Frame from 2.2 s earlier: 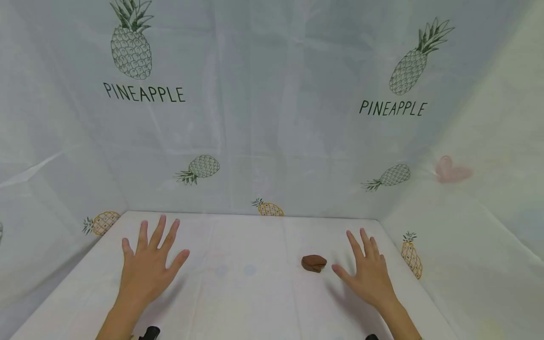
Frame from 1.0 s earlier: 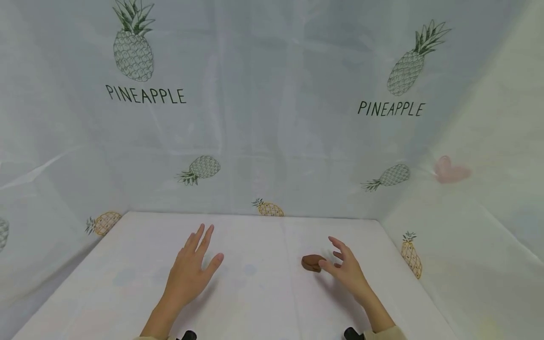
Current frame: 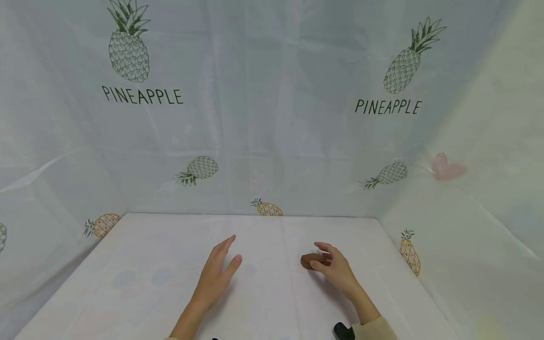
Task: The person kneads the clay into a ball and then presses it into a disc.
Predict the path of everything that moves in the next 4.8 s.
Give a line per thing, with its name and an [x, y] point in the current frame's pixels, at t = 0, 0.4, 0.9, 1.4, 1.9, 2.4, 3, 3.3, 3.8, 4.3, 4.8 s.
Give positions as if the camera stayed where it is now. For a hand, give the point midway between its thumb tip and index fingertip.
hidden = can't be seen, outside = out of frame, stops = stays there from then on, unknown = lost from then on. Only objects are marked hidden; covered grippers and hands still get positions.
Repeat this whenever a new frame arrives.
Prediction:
brown lump of clay: [313, 261] [313, 261] [313, 261] [314, 261] [313, 261] [312, 260] [304, 261] [300, 261] [291, 260] [283, 254] [275, 250]
left hand: [238, 248] [245, 252] [250, 253] [252, 253] [253, 254] [254, 254] [249, 251] [251, 250] [250, 244] [252, 233] [248, 225]
right hand: [315, 257] [314, 259] [312, 261] [312, 263] [313, 264] [311, 263] [302, 262] [297, 262] [288, 262] [280, 255] [271, 251]

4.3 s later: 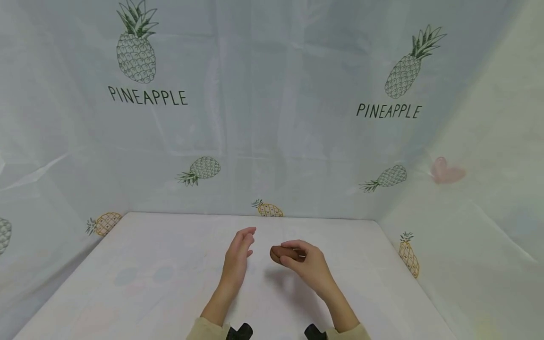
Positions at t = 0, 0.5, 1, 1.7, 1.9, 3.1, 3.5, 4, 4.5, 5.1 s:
brown lump of clay: [285, 254] [276, 250] [268, 248] [263, 251] [263, 252] [257, 257] [255, 259] [255, 257] [255, 258] [257, 262]
left hand: [253, 233] [250, 225] [251, 221] [244, 217] [243, 216] [233, 214] [231, 214] [227, 214] [227, 213] [232, 215]
right hand: [281, 255] [273, 251] [265, 250] [260, 252] [260, 252] [252, 260] [251, 263] [245, 257] [246, 254] [259, 241]

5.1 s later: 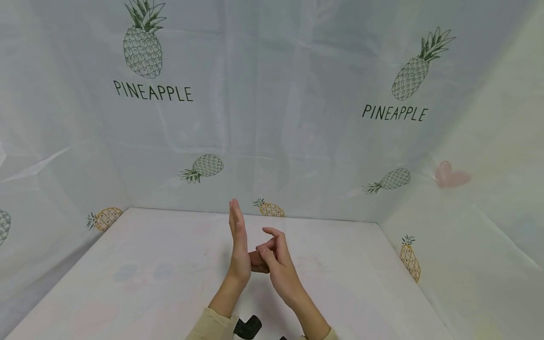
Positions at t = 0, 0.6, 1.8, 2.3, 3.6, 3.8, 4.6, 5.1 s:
brown lump of clay: [260, 262] [263, 264] [266, 266] [288, 269] [279, 265] [282, 266] [266, 265] [282, 266]
left hand: [235, 213] [242, 215] [246, 216] [277, 232] [263, 224] [267, 226] [248, 216] [264, 226]
right hand: [262, 240] [274, 235] [287, 229] [311, 220] [303, 224] [307, 223] [290, 229] [310, 222]

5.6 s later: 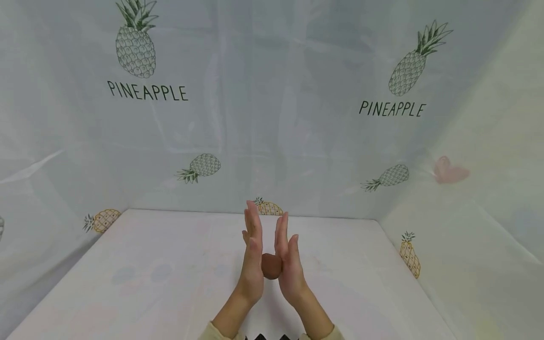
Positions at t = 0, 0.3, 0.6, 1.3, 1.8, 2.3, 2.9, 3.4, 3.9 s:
brown lump of clay: [271, 266] [263, 267] [271, 268] [279, 273] [265, 273] [273, 274] [286, 275] [266, 276] [260, 274]
left hand: [250, 222] [240, 217] [249, 222] [264, 228] [247, 221] [256, 229] [271, 237] [247, 225] [239, 218]
right hand: [292, 225] [286, 228] [297, 224] [295, 222] [283, 230] [297, 224] [308, 220] [284, 229] [278, 233]

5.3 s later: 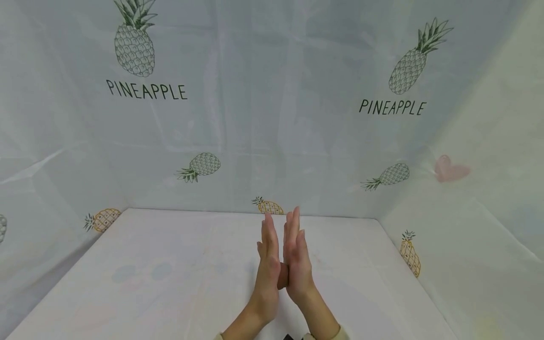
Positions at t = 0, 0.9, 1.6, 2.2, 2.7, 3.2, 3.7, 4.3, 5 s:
brown lump of clay: [283, 275] [258, 271] [275, 273] [284, 274] [274, 274] [264, 273] [277, 273] [280, 274] [264, 273]
left hand: [270, 238] [230, 217] [258, 230] [271, 237] [259, 230] [244, 220] [261, 229] [266, 232] [245, 220]
right hand: [301, 220] [277, 230] [298, 223] [306, 218] [288, 223] [280, 229] [295, 223] [295, 222] [277, 230]

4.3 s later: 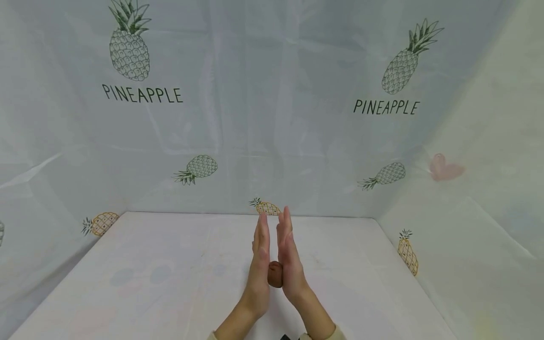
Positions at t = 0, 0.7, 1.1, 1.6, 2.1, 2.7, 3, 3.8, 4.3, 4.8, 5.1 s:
brown lump of clay: [275, 274] [260, 273] [268, 271] [279, 272] [265, 271] [258, 270] [263, 270] [268, 272] [256, 271] [265, 270] [274, 271]
left hand: [262, 232] [240, 221] [253, 228] [265, 234] [250, 226] [240, 222] [248, 225] [251, 228] [232, 221] [247, 227] [257, 233]
right hand: [290, 222] [273, 231] [284, 225] [295, 219] [278, 226] [271, 231] [277, 229] [281, 225] [271, 231] [280, 227] [291, 222]

